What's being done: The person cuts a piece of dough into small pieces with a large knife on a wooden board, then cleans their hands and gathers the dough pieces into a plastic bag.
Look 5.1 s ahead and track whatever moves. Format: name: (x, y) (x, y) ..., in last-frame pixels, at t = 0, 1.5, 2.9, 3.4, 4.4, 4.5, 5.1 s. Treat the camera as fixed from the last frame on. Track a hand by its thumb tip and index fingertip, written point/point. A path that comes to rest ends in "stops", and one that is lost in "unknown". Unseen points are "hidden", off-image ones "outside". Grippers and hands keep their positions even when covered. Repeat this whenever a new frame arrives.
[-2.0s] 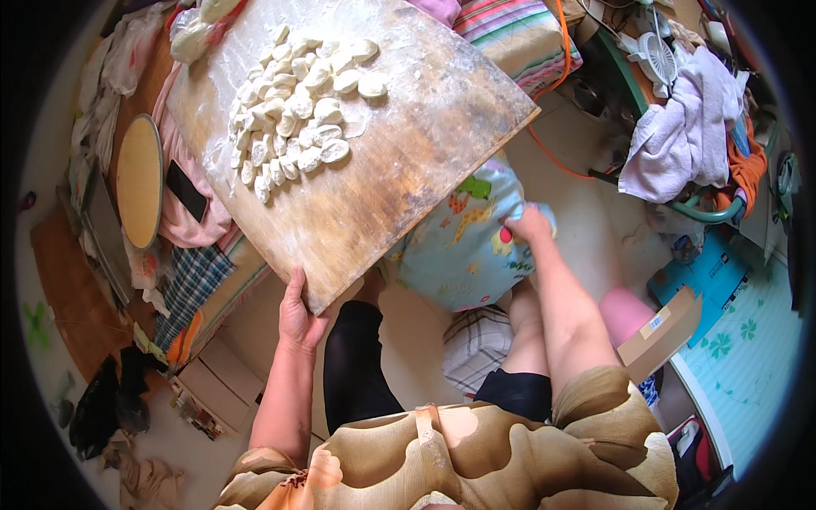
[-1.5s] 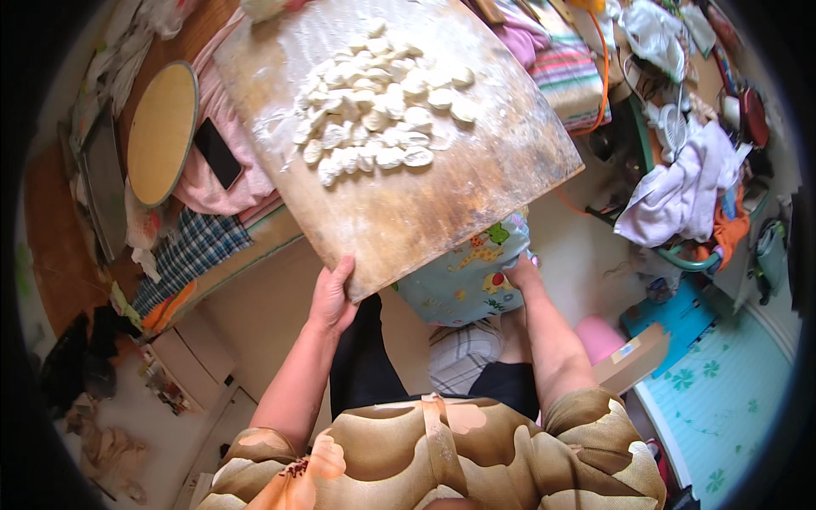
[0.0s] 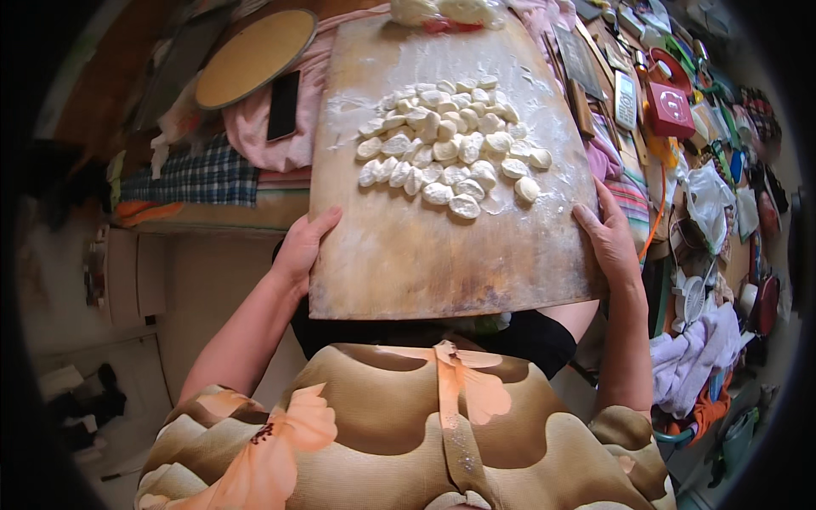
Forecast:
large wooden board: (450, 176) (446, 152) stops
round yellow tray: (255, 59) (255, 59) (255, 59) (255, 59) (254, 58) (255, 55) (222, 25)
left hand: (339, 208)/(348, 207) (388, 184)/(364, 130) (350, 147)/(315, 106) (317, 136)/(303, 118) (235, 88)/(242, 94) (236, 83)/(242, 88) (187, 58)/(183, 61)
right hand: (575, 202)/(583, 171) (527, 144)/(545, 116) (528, 167)/(558, 127) (560, 164)/(569, 140) (533, 167)/(545, 149) (536, 167)/(548, 149) (550, 175)/(561, 150)

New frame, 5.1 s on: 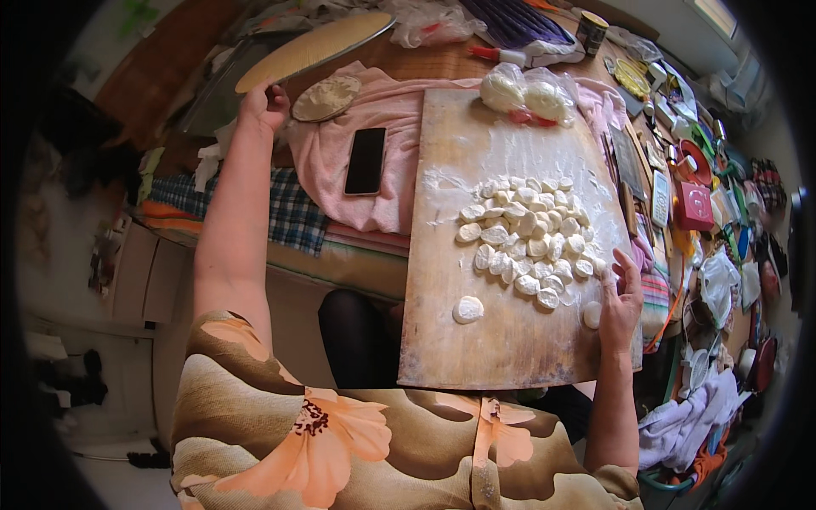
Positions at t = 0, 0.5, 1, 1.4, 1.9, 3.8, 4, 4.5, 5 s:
round yellow tray: (315, 52) (338, 64) (343, 98) stops
long flat wooden stick: (661, 182) (661, 182) (661, 182) (661, 182) (649, 192) (615, 116) (646, 164) (600, 131) (470, 42)
large clear plastic bag with red print: (430, 25) (430, 25) (430, 25) (430, 25) (430, 25) outside (412, 46) (396, 356) (396, 356)
left hand: (275, 74)/(269, 76) (306, 90)/(304, 94) (322, 124)/(317, 124) (320, 129)/(318, 131) (360, 160)/(364, 161) (248, 101)/(304, 98) (336, 35)/(416, 44) (443, 158)/(489, 152) (406, 212)/(414, 200)
right hand: (607, 272)/(617, 252) (608, 269)/(618, 250) (603, 271)/(614, 253) (675, 279)/(686, 266) (656, 234)/(657, 238) (704, 269)/(694, 255) (715, 322)/(709, 307) (683, 246)/(674, 239) (512, 59)/(505, 57)

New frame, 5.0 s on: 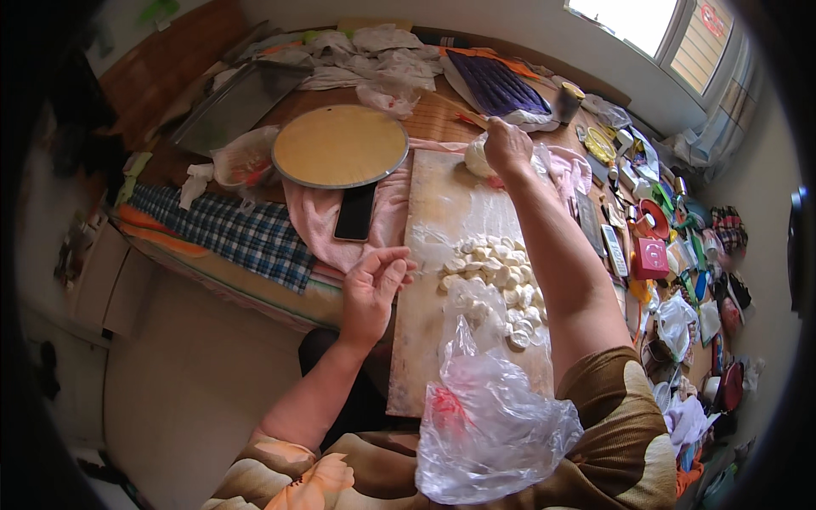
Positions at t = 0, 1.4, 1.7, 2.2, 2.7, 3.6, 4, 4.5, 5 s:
long flat wooden stick: (459, 110) (451, 126) (428, 100) (464, 105) (428, 116) (472, 158) (428, 145) (451, 101) (429, 148)
small clear plastic bag with red print: (388, 97) (388, 96) (377, 85) (361, 87) (363, 97) (363, 118) (361, 112) (398, 55) (361, 98)
left hand: (401, 261)/(406, 250) (431, 269)/(434, 259) (433, 270)/(437, 260) (442, 271)/(444, 261) (448, 271)/(451, 260) (461, 271)/(463, 260) (459, 267)/(460, 255) (451, 265)/(452, 253) (460, 272)/(461, 259)
right hand: (496, 131)/(490, 128) (488, 151)/(490, 156) (466, 139)/(460, 141) (532, 152)/(523, 153) (482, 140)/(477, 141) (545, 187)/(538, 189) (478, 166)/(472, 174) (477, 151)/(470, 149) (520, 190)/(516, 178)

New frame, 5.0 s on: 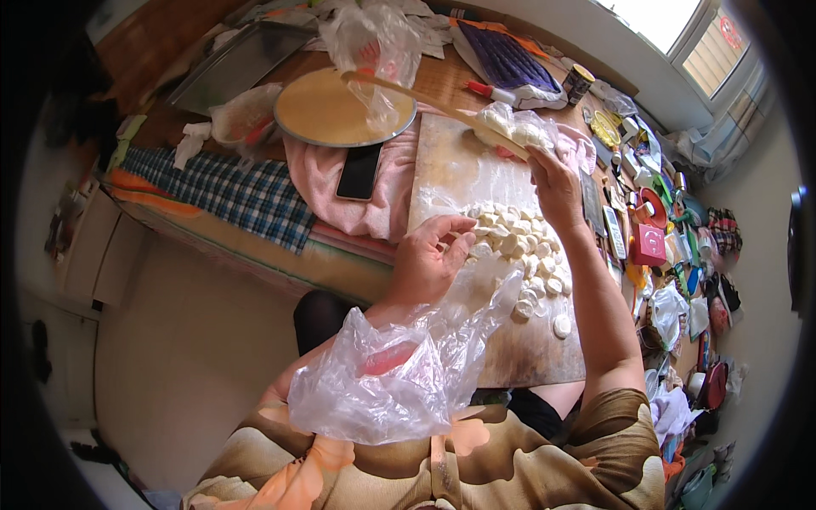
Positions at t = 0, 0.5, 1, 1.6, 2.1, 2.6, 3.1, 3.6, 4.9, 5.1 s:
long flat wooden stick: (440, 108) (564, 131) (611, 222) stops
large clear plastic bag with red print: (389, 370) (389, 370) (389, 370) (444, 354) (528, 191) (492, 175) (496, 164) (488, 143) stops
small clear plastic bag with red print: (372, 54) (396, 96) stops
left hand: (469, 235)/(470, 221) (458, 228)/(460, 219) (448, 227)/(451, 219) (408, 197)/(443, 211) (450, 157)/(438, 141) (389, 183)/(382, 171) (431, 158)/(420, 147) (420, 156)/(412, 135) (451, 304)/(452, 292) (439, 262)/(448, 245)
right hand: (530, 158)/(526, 146) (625, 231)/(621, 218) (624, 267)/(634, 258) (540, 266)/(542, 260) (587, 109)/(594, 103) (523, 252)/(521, 237) (571, 270)/(574, 256) (576, 304)/(576, 289) (575, 298)/(580, 293) (560, 253)/(561, 237)

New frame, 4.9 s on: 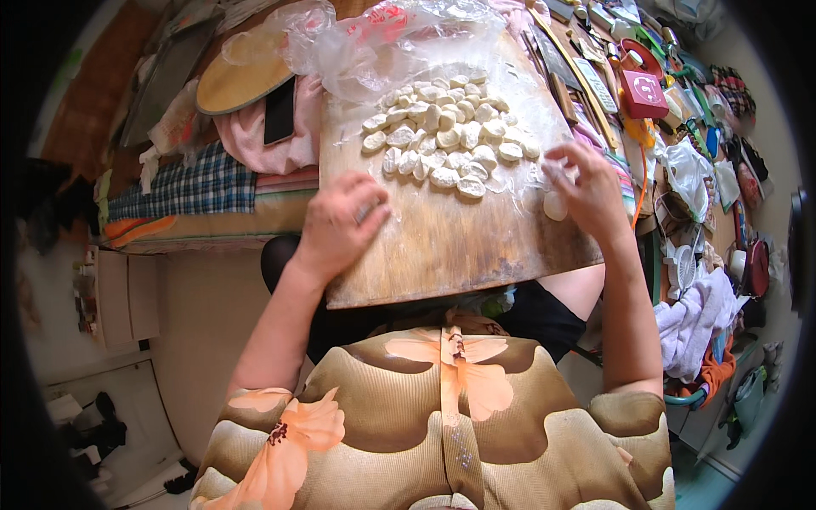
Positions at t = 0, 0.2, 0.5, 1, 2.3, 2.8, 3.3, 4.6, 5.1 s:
pile of small dough pieces: (446, 133) (446, 133) (439, 144) (432, 156) (437, 191) (432, 196) (436, 200) (443, 192) (443, 192)
flat round dough piece: (555, 205) (555, 205) (555, 205) hidden hidden hidden hidden (554, 207) (405, 64)
left hand: (384, 211)/(380, 198) (363, 171)/(364, 149) (357, 132)/(365, 110) (361, 109)/(375, 89) (351, 174)/(359, 144) (359, 181)/(363, 150) (359, 177)/(356, 154) (390, 77)/(388, 71) (390, 94)/(395, 83)
right hand: (545, 167)/(551, 160) (507, 117)/(508, 99) (432, 91)/(435, 79) (411, 105)/(413, 99) (421, 148)/(421, 125) (401, 130)/(385, 122) (400, 148)/(390, 136) (555, 210)/(570, 200) (433, 53)/(438, 48)

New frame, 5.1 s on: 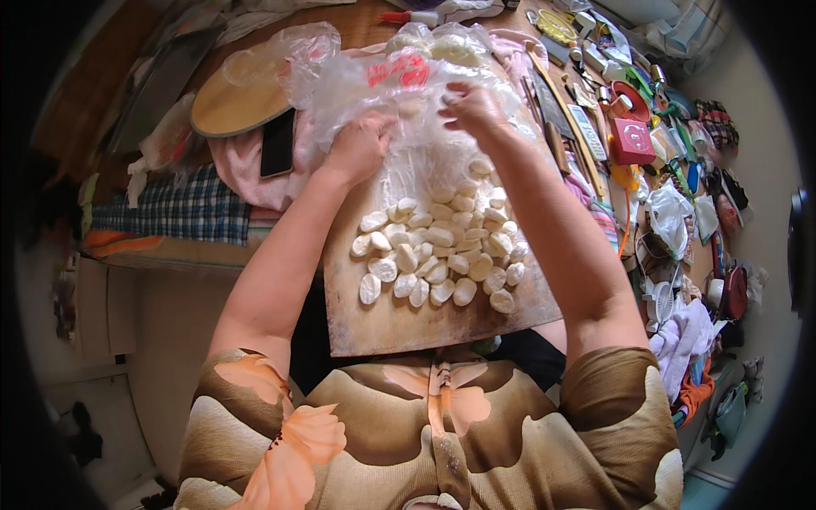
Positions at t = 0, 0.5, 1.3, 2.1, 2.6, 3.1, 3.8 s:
left hand: (391, 136)/(396, 125) (407, 213)/(419, 197) (376, 176)/(369, 164) (372, 185)/(374, 160) (368, 185)/(369, 167) (368, 191)/(370, 174) (422, 160)/(424, 138)
right hand: (437, 98)/(441, 92) (480, 158)/(473, 150) (491, 158)/(497, 148) (404, 195)/(395, 182) (506, 134)/(504, 133) (516, 155)/(510, 140) (495, 131)/(508, 109)

